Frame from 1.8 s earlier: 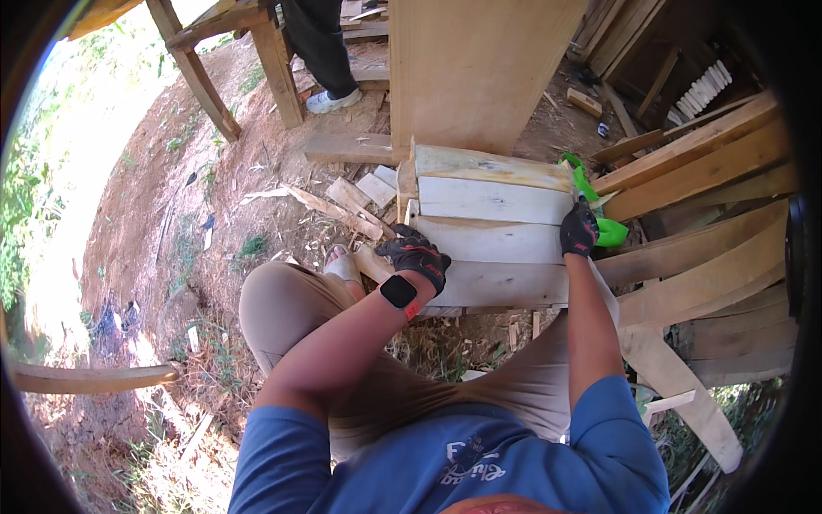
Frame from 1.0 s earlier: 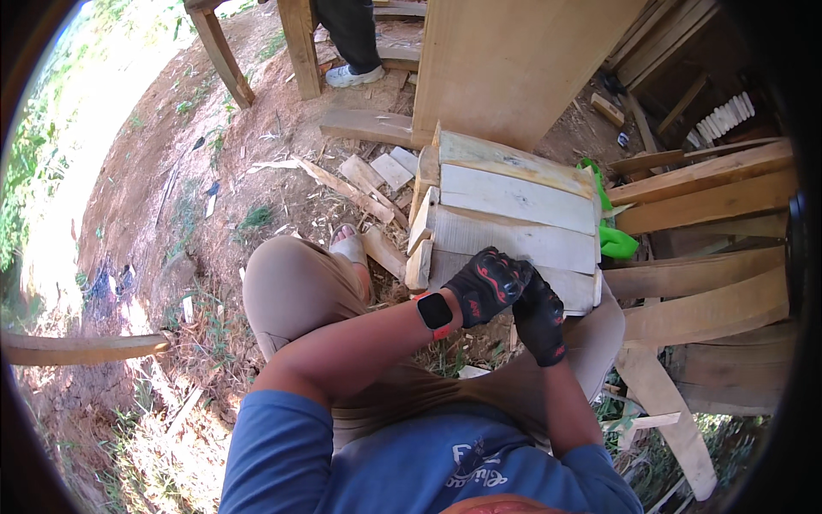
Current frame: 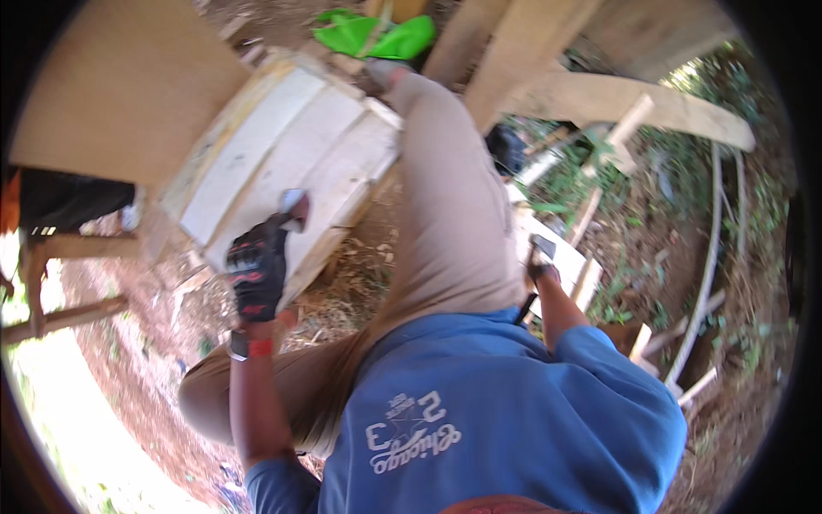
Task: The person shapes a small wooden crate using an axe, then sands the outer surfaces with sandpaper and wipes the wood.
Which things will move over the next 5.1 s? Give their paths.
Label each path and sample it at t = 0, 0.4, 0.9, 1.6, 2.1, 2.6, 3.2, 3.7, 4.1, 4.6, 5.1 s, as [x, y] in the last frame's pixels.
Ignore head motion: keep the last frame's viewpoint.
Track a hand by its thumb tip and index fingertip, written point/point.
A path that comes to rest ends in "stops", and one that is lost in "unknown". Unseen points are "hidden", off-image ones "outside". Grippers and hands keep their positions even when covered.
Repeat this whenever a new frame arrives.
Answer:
wooden-handled axe: hidden hidden [454, 4] [123, 294] [124, 347] [137, 355] [116, 339] [155, 276] [139, 319] [170, 158] [550, 180]
reddish-brown sandpaper: [295, 207] [288, 217] [305, 213] [302, 215] [304, 218] [297, 220] [294, 211] [289, 206] [282, 206] stops
left hand: [281, 231]/[285, 218] [279, 236]/[280, 230] [295, 213]/[293, 212] [296, 215]/[297, 215] [298, 220]/[298, 221] [290, 220]/[291, 220] [291, 220]/[288, 217] [285, 215]/[283, 214] stops
right hand: [530, 258]/[541, 271] [505, 239]/[492, 247] [433, 40]/[428, 24] [127, 284]/[116, 266] [127, 333]/[113, 317] [124, 336]/[119, 326] [116, 330]/[101, 307] [131, 262]/[131, 249] [137, 297]/[131, 283] [212, 176]/[198, 136] [538, 196]/[545, 205]

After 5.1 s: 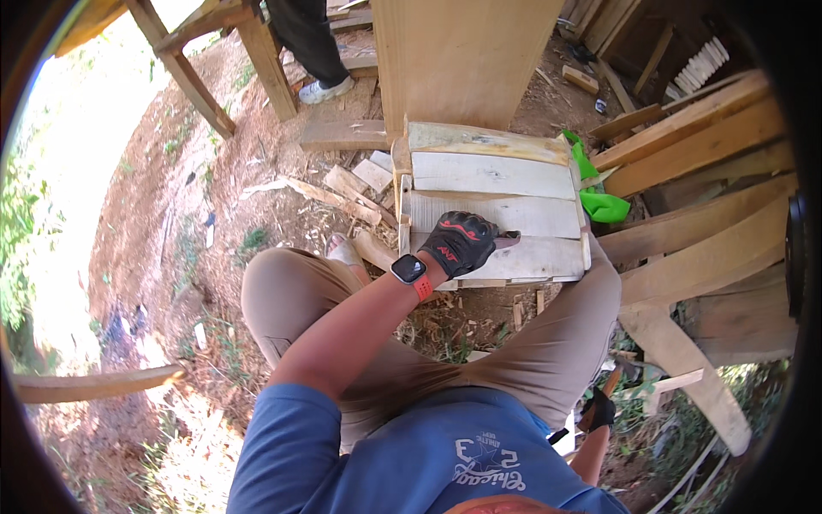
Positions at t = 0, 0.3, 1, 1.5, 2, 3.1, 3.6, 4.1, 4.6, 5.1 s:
wooden-handled axe: [610, 383] hidden hidden hidden hidden hidden [600, 404] stops
reddish-brown sandpaper: [506, 239] [503, 238] [535, 252] [546, 224] [533, 216] [540, 227] stops
black plastic bag: hidden hidden hidden hidden hidden hidden [597, 332] [585, 318] [614, 347] [660, 332]
left hand: [496, 243]/[487, 237] [498, 241]/[483, 232] [517, 262]/[507, 251] [468, 197]/[459, 183] [422, 186]/[392, 167] [407, 177]/[371, 158] [395, 177]/[361, 160] [397, 178]/[363, 162] [403, 178]/[369, 159] [404, 176]/[370, 159]
right hand: [595, 386]/[593, 396] [558, 416]/[554, 420] [609, 273]/[615, 258] [544, 231]/[548, 230] [540, 230]/[549, 223] [627, 327]/[640, 323] [539, 400]/[547, 413] [548, 325]/[578, 312] [598, 358]/[606, 358] [636, 372]/[639, 362]

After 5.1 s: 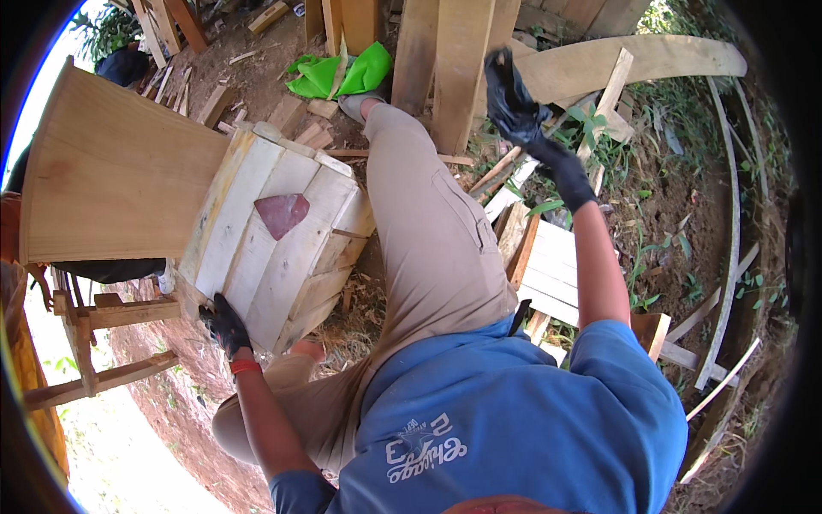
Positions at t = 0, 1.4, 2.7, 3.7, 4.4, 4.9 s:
reddish-brown sandpaper: [281, 215] [281, 215] [274, 195] [276, 266] [311, 271] [340, 303]
black plastic bag: [510, 98] [482, 160] stops
left hand: [217, 293]/[202, 304] [223, 289]/[203, 304] [271, 216]/[261, 196] [278, 290]/[278, 279] [284, 273]/[239, 264] unknown
right hand: [548, 148]/[543, 134] [529, 212]/[539, 224] [416, 178]/[415, 158] [270, 277]/[272, 263] [314, 279]/[301, 267] [337, 292]/[315, 286]

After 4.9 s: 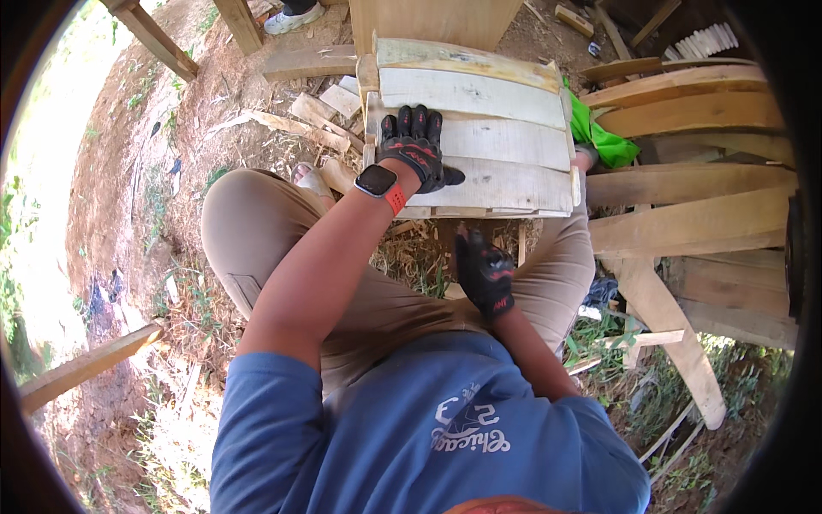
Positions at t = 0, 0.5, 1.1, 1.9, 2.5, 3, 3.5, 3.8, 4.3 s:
reddish-brown sandpaper: [460, 244] [453, 240] [486, 204] [451, 230] [443, 232] [438, 254] [504, 223] [520, 214] [487, 206]
right hand: [473, 237]/[475, 215] [459, 242]/[461, 227] [485, 209]/[491, 193] [458, 230]/[465, 207] [451, 230]/[453, 220] [445, 247]/[448, 239] [523, 220]/[522, 208] [530, 221]/[529, 217] [511, 246]/[515, 237]

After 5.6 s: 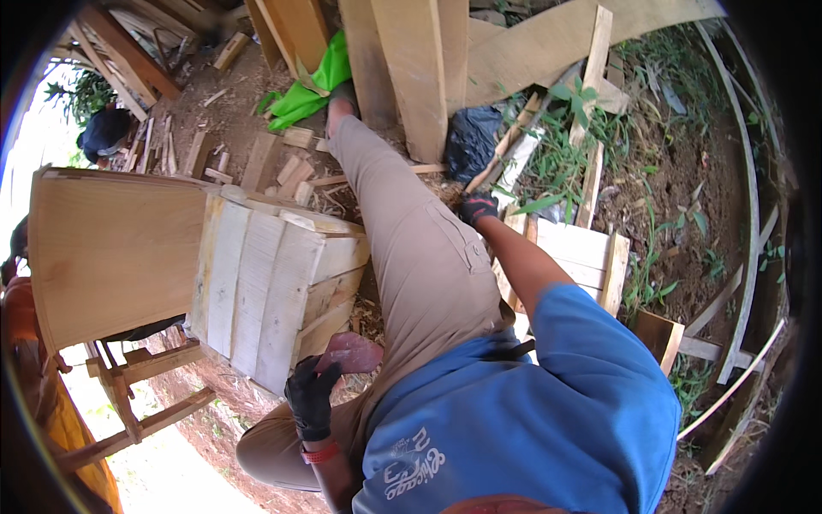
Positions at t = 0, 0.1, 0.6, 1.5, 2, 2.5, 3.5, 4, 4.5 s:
reddish-brown sandpaper: [351, 353] [334, 364] [228, 436] [117, 269] [31, 311] [35, 307] hidden hidden hidden
short pale wooden stick: hidden hidden hidden hidden hidden [37, 206] [117, 234] [229, 264] [252, 275]
left hand: [336, 371]/[327, 362] [323, 383]/[313, 375] [232, 446]/[213, 440] [119, 294]/[112, 291] [34, 318]/[34, 320] [41, 314]/[36, 314] [47, 320]/[46, 323] unknown
right hand: [461, 208]/[465, 199] [460, 211]/[460, 197] [550, 132]/[548, 124] [223, 251]/[222, 240] [59, 332]/[69, 330] [37, 215]/[34, 206] unknown

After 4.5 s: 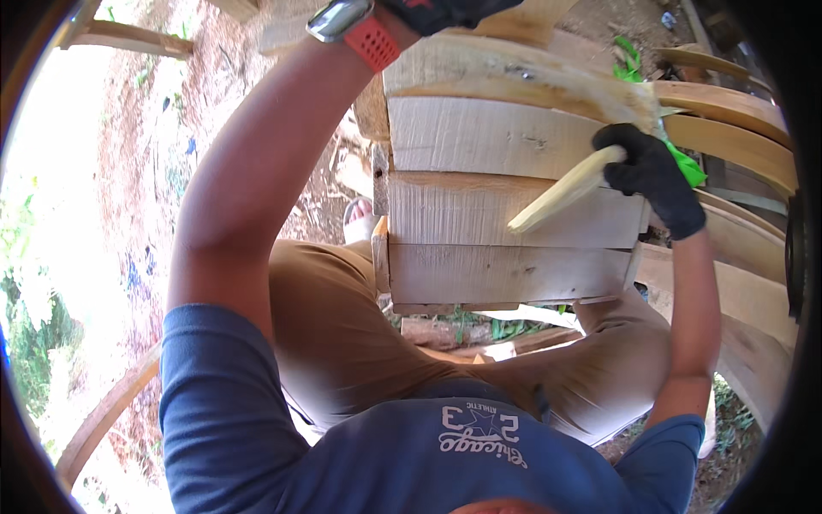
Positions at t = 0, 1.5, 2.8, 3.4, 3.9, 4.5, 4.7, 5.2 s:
reddish-brown sandpaper: hidden [552, 278] [559, 337] [587, 312] [568, 301] [566, 302] [572, 296] [574, 292]
short pale wooden stick: [569, 189] [616, 275] [583, 333] [624, 294] [600, 281] [603, 286] [618, 275] [610, 273]
left hand: outside [537, 303]/[550, 248] [534, 364]/[541, 321] [529, 302]/[534, 243] [443, 176]/[402, 100] [491, 185]/[455, 128] [513, 201]/[474, 143] [511, 207]/[468, 145]
right hand: [607, 178]/[602, 149] [631, 274]/[629, 244] [540, 359]/[549, 335] [593, 308]/[611, 299] [577, 290]/[596, 291] [577, 294]/[593, 292] [581, 289]/[593, 289] [571, 290]/[594, 284]

